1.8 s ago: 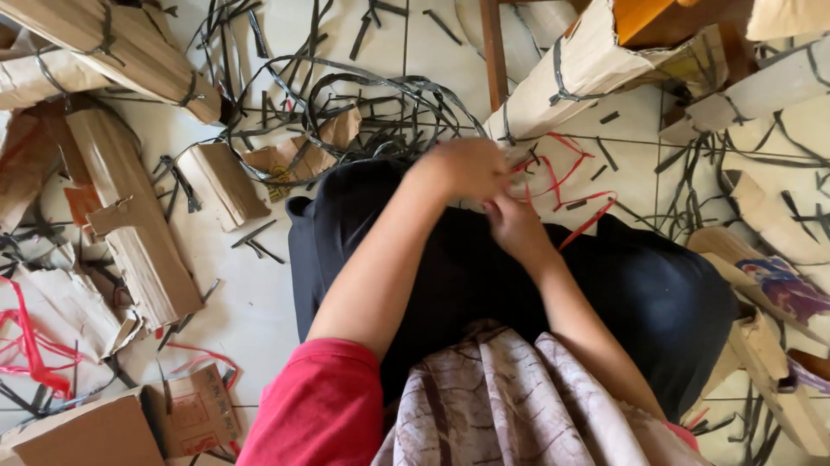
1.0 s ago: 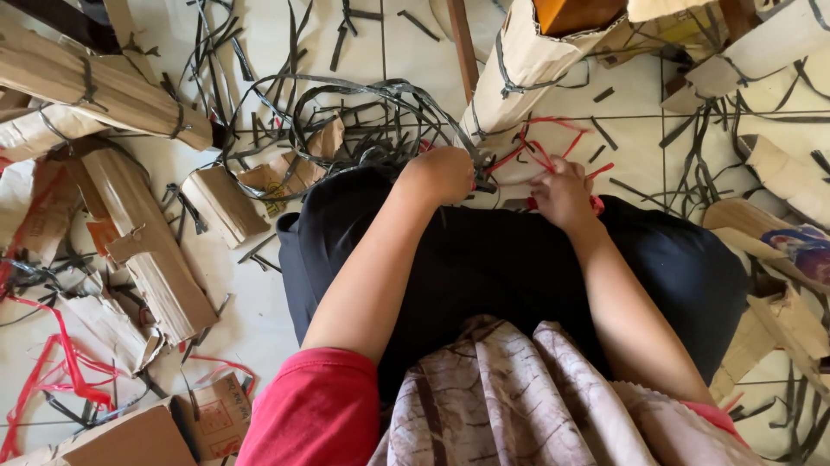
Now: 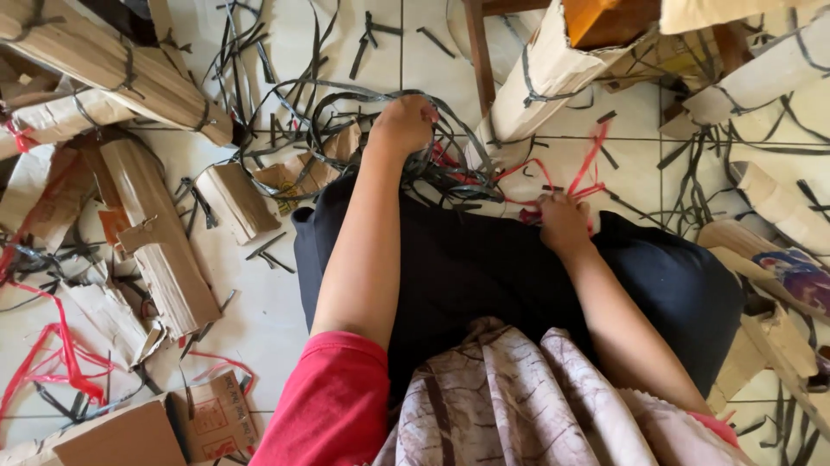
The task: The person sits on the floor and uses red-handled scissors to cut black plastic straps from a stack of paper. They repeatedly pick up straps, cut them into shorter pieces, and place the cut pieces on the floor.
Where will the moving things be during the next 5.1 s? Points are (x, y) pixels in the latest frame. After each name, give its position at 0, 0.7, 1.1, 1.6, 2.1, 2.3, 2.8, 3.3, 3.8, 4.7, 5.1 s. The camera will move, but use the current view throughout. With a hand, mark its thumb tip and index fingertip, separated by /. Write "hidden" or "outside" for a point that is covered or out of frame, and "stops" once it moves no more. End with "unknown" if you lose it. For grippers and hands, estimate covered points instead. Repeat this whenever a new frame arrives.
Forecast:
red utility knife: (534, 214) hidden hidden (568, 170) (608, 166) (616, 214) (671, 200) (635, 191) (643, 251) (653, 180) (696, 206)
bunch of black strap lengths: hidden hidden hidden (516, 130) (593, 178) (599, 215) (586, 229) (601, 245) (620, 246) (604, 195) (601, 177)
tangled bundle of black straps: (396, 145) (422, 165) (480, 151) stops
left hand: (424, 123)/(435, 122) (433, 197)/(432, 194) (476, 245)/(472, 209) (518, 313)/(528, 291) (540, 292)/(556, 276) (560, 222)/(557, 211) (555, 207)/(562, 202) (584, 287)/(584, 271) (637, 199)/(627, 207) (612, 205)/(618, 204) (624, 180)/(626, 171)
right hand: (548, 221)/(538, 208) (573, 209)/(577, 197) (585, 160)/(581, 163) (542, 126)/(532, 106) (608, 180)/(601, 192) (612, 232)/(604, 228) (658, 209)/(647, 208) (621, 207)/(610, 190) (638, 291)/(628, 282) (645, 186)/(636, 188) (709, 179)/(687, 183)

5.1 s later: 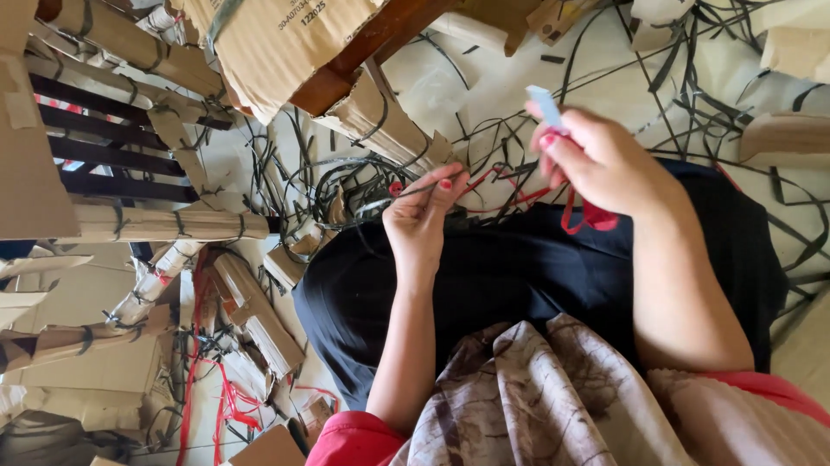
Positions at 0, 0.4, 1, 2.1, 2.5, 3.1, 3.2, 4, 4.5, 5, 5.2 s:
red utility knife: (571, 162) (511, 211) (562, 240) (553, 205) (575, 150) (524, 186) (526, 188) (553, 205) (618, 156) (574, 165) (531, 178)
bunch of black strap lengths: (434, 184) (431, 195) (449, 181) (463, 176) (424, 205) (443, 199) (446, 196) (452, 169) (499, 192) (457, 116) (449, 114)
left hand: (446, 181)/(452, 170) (463, 175)/(455, 165) (446, 165)/(446, 162) (458, 166)/(474, 174) (444, 170)/(444, 162) (459, 169)/(456, 165) (460, 169)/(459, 166) (461, 150)/(462, 160) (505, 193)/(506, 205) (447, 131)/(451, 141) (431, 134)/(441, 146)
right hand: (544, 140)/(534, 149) (477, 178)/(466, 161) (476, 208)/(489, 205) (508, 145)/(508, 186) (570, 159)/(577, 180) (501, 123)/(495, 184) (504, 125)/(502, 184) (525, 142)/(539, 206) (581, 118)/(602, 163) (535, 172)/(533, 169) (501, 181)/(495, 168)

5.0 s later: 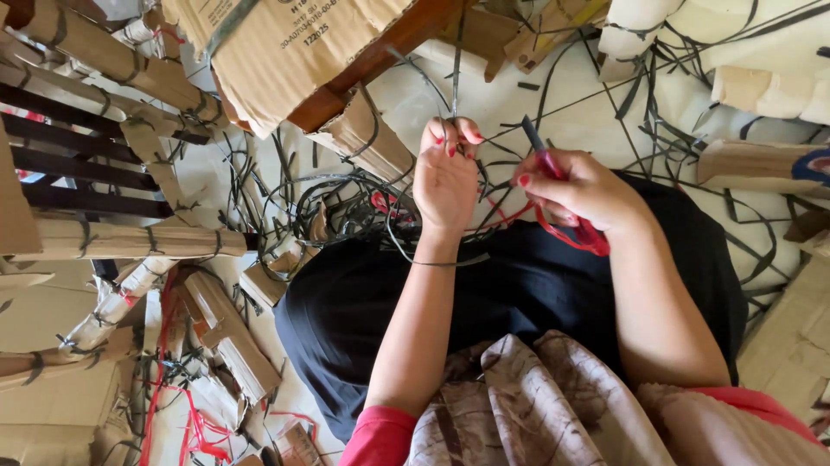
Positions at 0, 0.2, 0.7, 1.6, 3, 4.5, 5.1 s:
red utility knife: (558, 179) (517, 191) (548, 238) (533, 222) (629, 147) (548, 221) (560, 185)
bunch of black strap lengths: (449, 129) (442, 127) (409, 138) (481, 190) (445, 198) (491, 191) (475, 184)
left hand: (439, 143)/(443, 153) (425, 145)/(434, 157) (394, 161)/(397, 173) (509, 193)/(536, 176) (460, 216)/(456, 211) (514, 186)/(526, 182) (482, 174)/(490, 187)
right hand: (522, 185)/(520, 182) (489, 193)/(483, 181) (513, 205)/(504, 234) (503, 195)/(533, 241) (594, 138)/(627, 180) (517, 191)/(542, 246) (550, 138)/(545, 201)

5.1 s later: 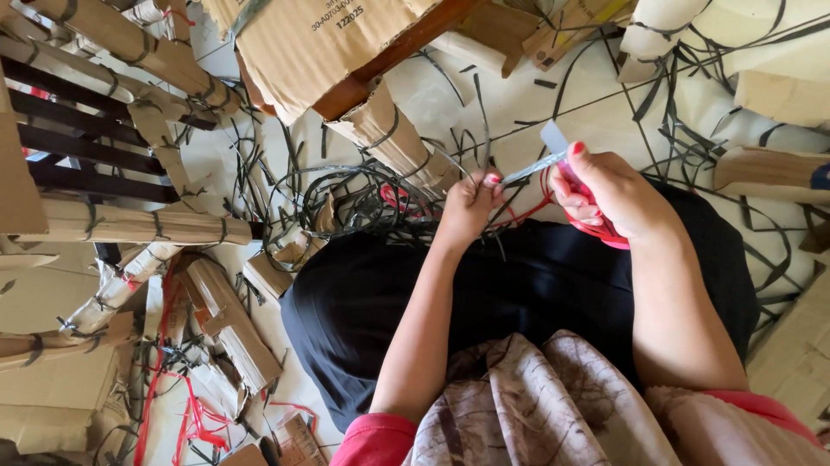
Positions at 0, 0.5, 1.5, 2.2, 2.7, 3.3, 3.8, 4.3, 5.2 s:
red utility knife: (580, 188) (661, 162) (509, 198) (569, 186) (587, 197) (561, 197) (524, 203) (568, 167) (642, 137)
bunch of black strap lengths: (490, 183) (446, 159) (436, 199) (472, 201) (487, 181) (445, 198) (430, 214) (426, 211) (381, 216)
left hand: (495, 173)/(504, 186) (457, 177)/(466, 163) (434, 188)/(439, 215) (449, 179)/(457, 194) (497, 174)/(504, 192) (435, 165)/(447, 189) (436, 196)/(446, 235) (436, 195)/(436, 230) (380, 210)/(401, 217)
right hand: (573, 139)/(563, 203) (632, 157)/(636, 205) (486, 142)/(488, 199) (555, 128)/(559, 194) (576, 139)/(582, 215) (540, 190)/(554, 217) (490, 184)/(498, 208) (569, 116)/(536, 168) (673, 84)/(610, 121)

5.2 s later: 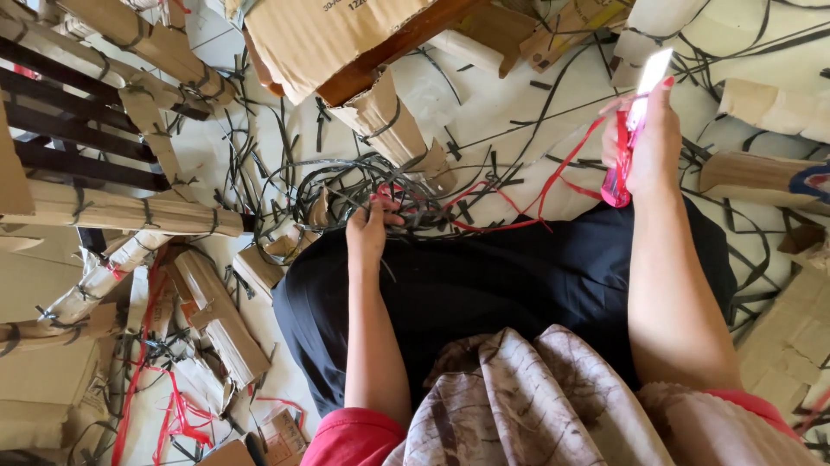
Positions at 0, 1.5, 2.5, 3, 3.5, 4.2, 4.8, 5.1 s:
red utility knife: (633, 132) (550, 181) (610, 156) (544, 180) (523, 179) stops
bunch of black strap lengths: (376, 207) (473, 161) (511, 179) (405, 171) (440, 205) (355, 233) (247, 96) (281, 11)
left hand: (375, 201)/(395, 208) (517, 172)/(494, 153) (529, 184)/(531, 183) (430, 176)/(449, 205) (442, 222)/(451, 253) (339, 229)/(346, 251) (247, 105)/(260, 161) outside
right hand: (663, 81)/(603, 117) (530, 147)/(533, 191) (583, 112)/(589, 129) (548, 165)/(557, 161) (507, 290)/(458, 178) (484, 214)/(480, 195) (491, 221)/(483, 220) (480, 237)/(473, 237)

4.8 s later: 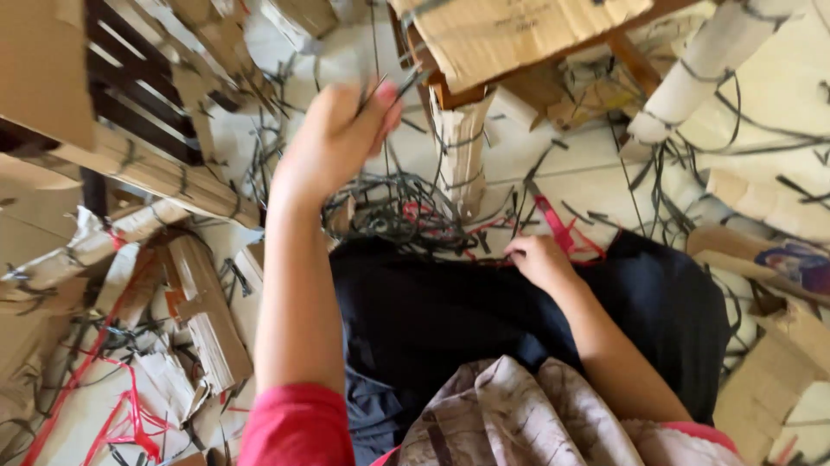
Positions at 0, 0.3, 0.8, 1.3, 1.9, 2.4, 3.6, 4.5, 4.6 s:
red utility knife: (554, 223) (554, 223) (554, 223) (554, 223) (554, 223) (538, 218) (571, 196) (547, 223) (551, 223)
bunch of black strap lengths: (383, 84) (432, 24) outside outside hidden hidden hidden hidden hidden
single black strap: hidden hidden hidden (495, 255) (487, 257) (486, 216) (520, 232) (518, 205) (518, 203)
left hand: (399, 88)/(390, 140) outside outside (505, 204)/(515, 198) (493, 238)/(497, 234) (479, 234)/(489, 228) (521, 220)/(532, 224) (514, 224)/(522, 229) (512, 224)/(520, 229)
right hand: (513, 253)/(505, 251) (499, 267)/(493, 266) (502, 273)/(496, 272) (508, 251)/(502, 247) (484, 288)/(484, 287) (535, 226)/(542, 216) (534, 186)/(534, 200) (532, 190)/(545, 239) (540, 194)/(557, 240)

